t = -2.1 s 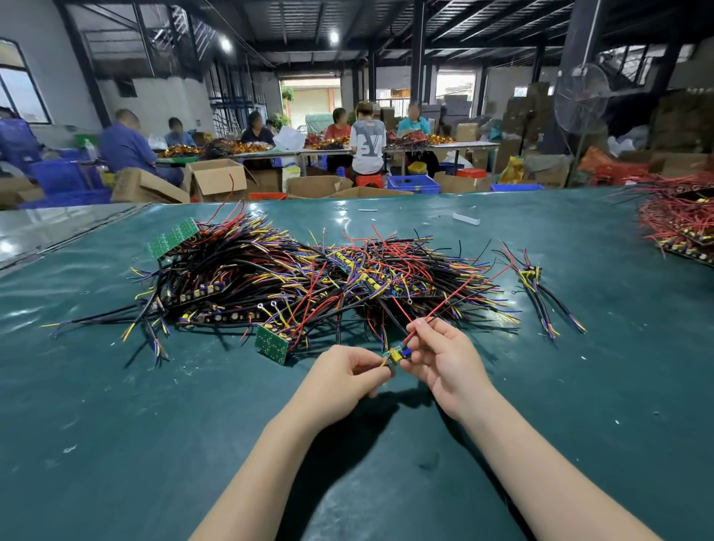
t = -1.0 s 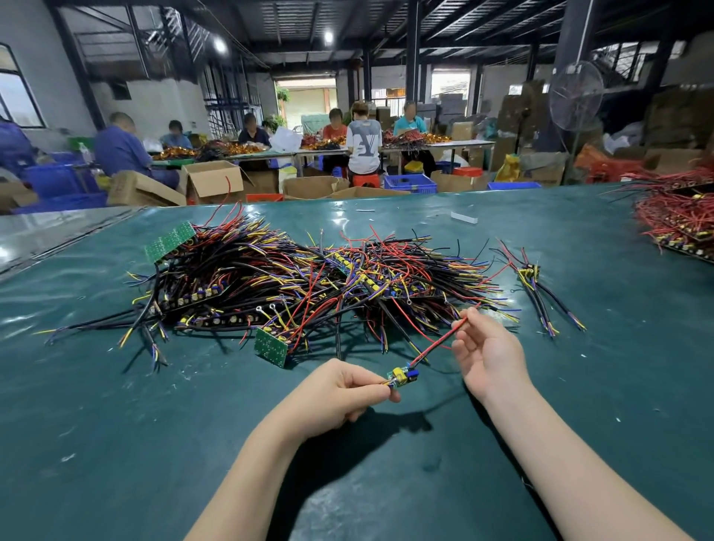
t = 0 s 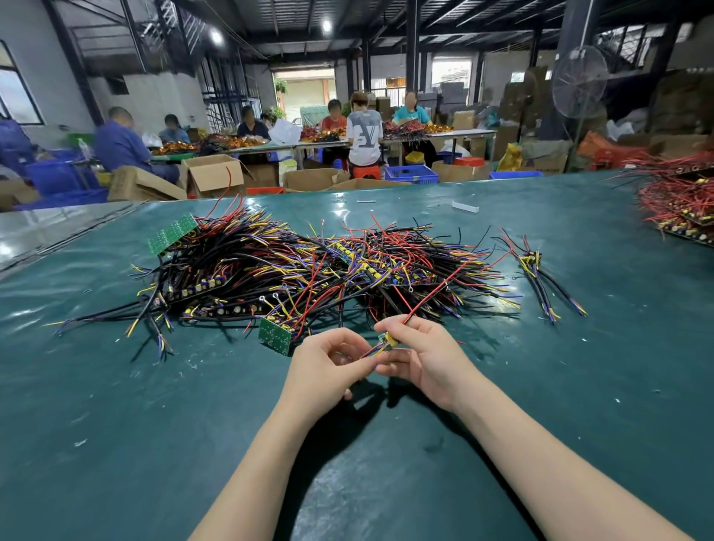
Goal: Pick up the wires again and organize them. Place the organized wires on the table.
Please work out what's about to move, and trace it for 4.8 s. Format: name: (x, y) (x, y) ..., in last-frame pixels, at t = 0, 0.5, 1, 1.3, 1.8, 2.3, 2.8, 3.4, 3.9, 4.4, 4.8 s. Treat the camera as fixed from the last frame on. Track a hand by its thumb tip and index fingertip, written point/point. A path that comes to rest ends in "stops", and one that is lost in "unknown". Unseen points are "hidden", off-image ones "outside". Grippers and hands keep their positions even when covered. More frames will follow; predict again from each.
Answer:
small circuit module with red wires and black cable: (387, 340) (391, 334) (412, 323) (436, 310) (441, 306) (403, 331) (409, 338) (466, 285) (527, 260) (535, 272) hidden
small bundle of wired circuit modules: (537, 277) (537, 277) (537, 277) (537, 277) (537, 277) (537, 277) (537, 277) (537, 277) (537, 277) (542, 270) (550, 285)
left hand: (382, 356)/(373, 357) (375, 363)/(381, 351) (386, 363)/(399, 365) (375, 373)/(388, 377) (363, 343)/(341, 392) (408, 364)/(422, 350) (416, 369)/(429, 350) (387, 333)/(377, 298) (400, 338)/(400, 317) (406, 343)/(409, 328) (408, 349)/(417, 348)
right hand: (378, 321)/(376, 329) (380, 327)/(383, 320) (408, 307)/(411, 300) (437, 298)/(440, 291) (450, 293)/(452, 286) (396, 310)/(412, 311) (397, 318)/(418, 322) (462, 275)/(470, 279) (534, 266)/(525, 250) (536, 293)/(546, 290) (566, 305)/(562, 298)

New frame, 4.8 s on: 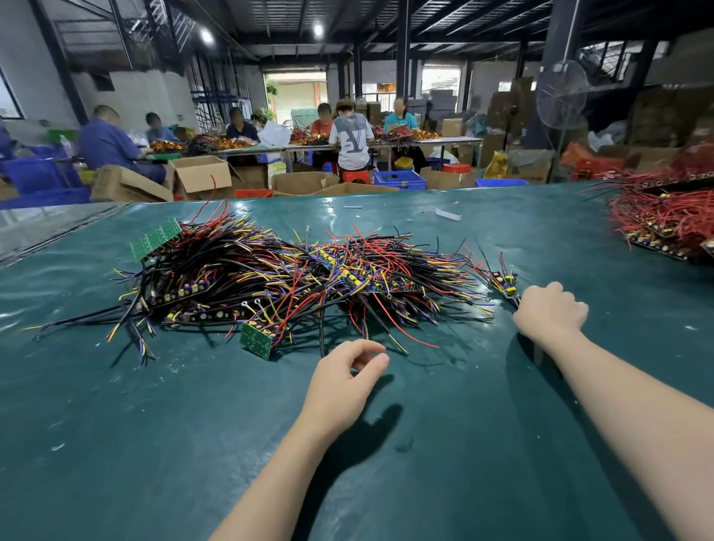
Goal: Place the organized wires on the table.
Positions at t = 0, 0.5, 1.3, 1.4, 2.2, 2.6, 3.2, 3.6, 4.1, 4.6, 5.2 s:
green circuit board panel with wires: (263, 336) (263, 336) (257, 336) (245, 326) (327, 350) (243, 320) (336, 345) (334, 341) (338, 346) (345, 345) (226, 340)
left hand: (383, 354)/(391, 354) (381, 355)/(390, 359) (269, 331)/(252, 328) (264, 314)/(251, 317) (320, 339)/(335, 340) (241, 316)/(249, 319) (330, 335)/(340, 329) (354, 351)/(352, 344) (357, 360)/(353, 345) (346, 337)/(352, 345) (228, 330)/(262, 335)
right hand: (536, 312)/(533, 306) (526, 307)/(522, 298) (387, 342)/(379, 345) (368, 340)/(362, 350) (345, 333)/(363, 358) (371, 327)/(372, 314) (348, 340)/(356, 350) (354, 349)/(353, 350) (344, 334)/(356, 366) (353, 325)/(354, 350) (386, 305)/(382, 337)

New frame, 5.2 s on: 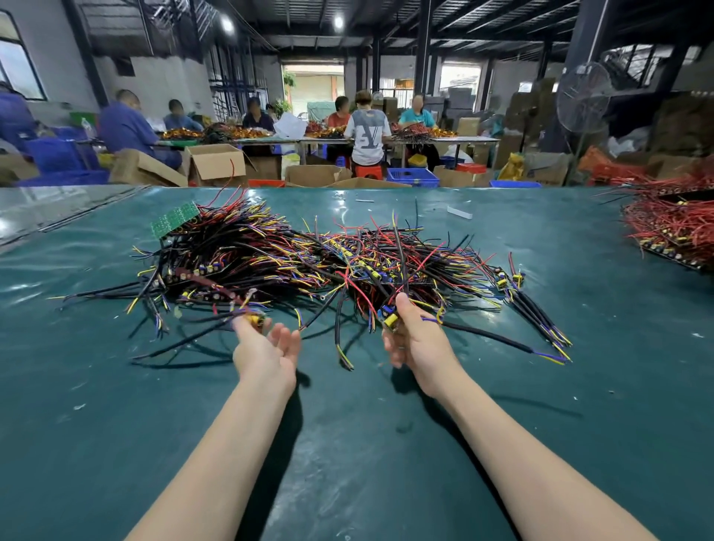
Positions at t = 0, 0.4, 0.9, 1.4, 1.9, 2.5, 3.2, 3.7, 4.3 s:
green circuit board panel with wires: (240, 317) (225, 341) stops
small circuit module with red wires and black cable: (415, 318) (408, 322) (407, 321) (400, 321) (398, 323) (398, 328) (395, 326) (396, 317) (416, 319)
small circuit module with red wires and black cable: (389, 312) (373, 314) (371, 321) (361, 323) (361, 320) (367, 321) (365, 328) (369, 337) (275, 297)
left hand: (241, 309)/(274, 315) (380, 317)/(381, 338) (376, 319)/(366, 349) (377, 313)/(360, 354) (374, 315)/(372, 348) (365, 314)/(361, 346) (366, 333)/(358, 347) (369, 331)/(365, 347) (248, 285)/(269, 299)
right hand: (394, 294)/(389, 323) (383, 301)/(383, 334) (370, 307)/(360, 340) (370, 303)/(373, 342) (372, 298)/(373, 332) (370, 301)/(377, 338) (360, 326)/(366, 331) (386, 316)/(388, 302) (399, 314)/(393, 309)

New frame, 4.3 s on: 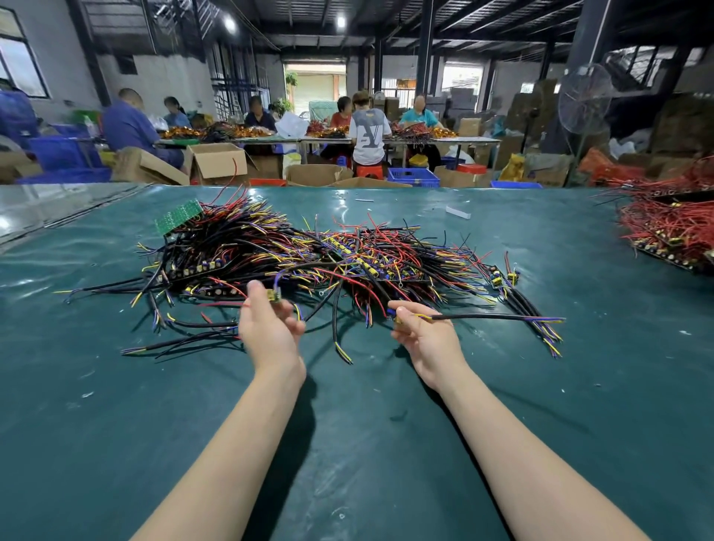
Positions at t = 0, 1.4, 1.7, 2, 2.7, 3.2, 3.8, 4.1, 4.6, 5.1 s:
small circuit module with red wires and black cable: (411, 315) (388, 319) (351, 336) (351, 344) (368, 345) (345, 348) (361, 354) (370, 366) (371, 371) (358, 355)
small circuit module with red wires and black cable: (276, 291) (276, 337) stops
left hand: (250, 280)/(269, 293) (351, 306)/(356, 307) (350, 319)/(353, 312) (359, 326)/(366, 327) (379, 326)/(381, 322) (351, 331)/(354, 330) (373, 335)/(372, 342) (388, 349)/(384, 356) (384, 347)/(394, 330) (369, 332)/(364, 322)
right hand: (395, 309)/(389, 305) (371, 322)/(374, 326) (371, 331)/(361, 335) (367, 333)/(356, 324) (385, 309)/(381, 314) (402, 304)/(391, 298) (381, 308)/(374, 320) (430, 293)/(426, 301) (447, 294)/(438, 304) (362, 327)/(362, 338)

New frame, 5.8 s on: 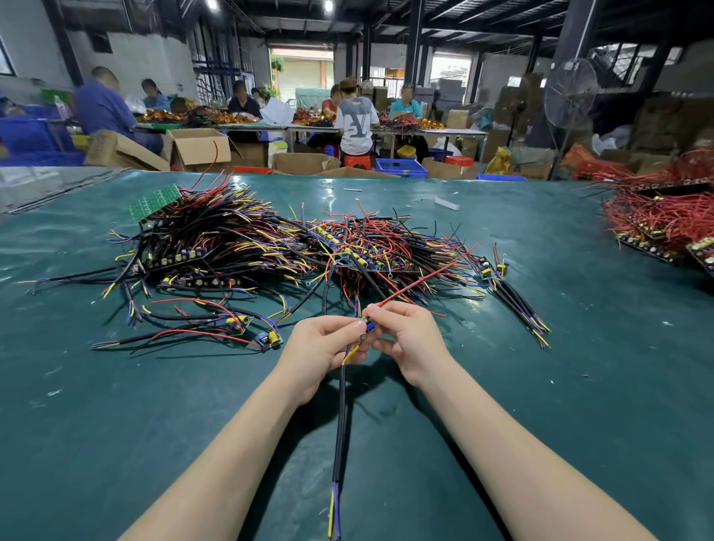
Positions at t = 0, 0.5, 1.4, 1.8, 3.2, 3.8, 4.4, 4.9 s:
small circuit module with red wires and black cable: (359, 338) (367, 355) (333, 317) (336, 310) (290, 297) (257, 294) (366, 327) (369, 322)
left hand: (364, 325)/(375, 328) (376, 344)/(385, 348) (331, 295)/(329, 312) (322, 292)/(323, 309) (291, 284)/(286, 284) (258, 279)/(253, 285) (368, 332)/(368, 345) (362, 328)/(367, 338)
right hand: (363, 308)/(366, 319) (423, 286)/(420, 292) (335, 328)/(336, 346) (350, 312)/(337, 327) (336, 334)/(336, 357) (324, 368)/(326, 383) (373, 301)/(366, 317) (374, 302)/(375, 308)

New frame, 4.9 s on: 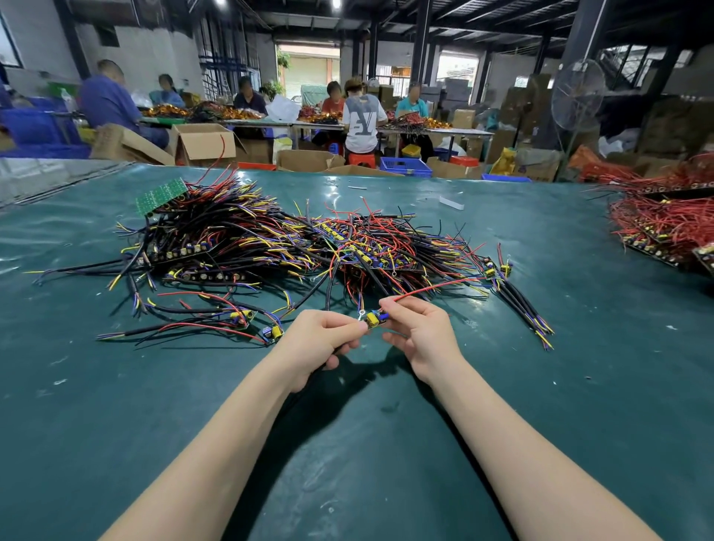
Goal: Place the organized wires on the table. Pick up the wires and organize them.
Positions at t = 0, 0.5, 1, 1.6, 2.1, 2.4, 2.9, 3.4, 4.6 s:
small circuit module with red wires and black cable: (373, 319) (386, 335) (386, 354) (317, 305) (325, 290) (443, 224) (501, 278) hidden hidden
small circuit module with red wires and black cable: (267, 326) (267, 326) (267, 326) (267, 326) (267, 326) (267, 326) (267, 326) (254, 321) (385, 319)
left hand: (365, 325)/(370, 335) (378, 347)/(380, 357) (375, 365)/(379, 378) (319, 288)/(328, 291) (310, 286)/(321, 290) (318, 299)/(329, 296) (328, 303)/(333, 299) (277, 317)/(285, 300) (366, 311)/(369, 325)
right hand: (378, 299)/(378, 305) (416, 287)/(411, 295) (442, 295)/(447, 305) (336, 316)/(344, 326) (346, 315)/(354, 324) (456, 256)/(453, 270) (531, 302)/(526, 297) (411, 311)/(399, 300) (376, 290)/(368, 303)

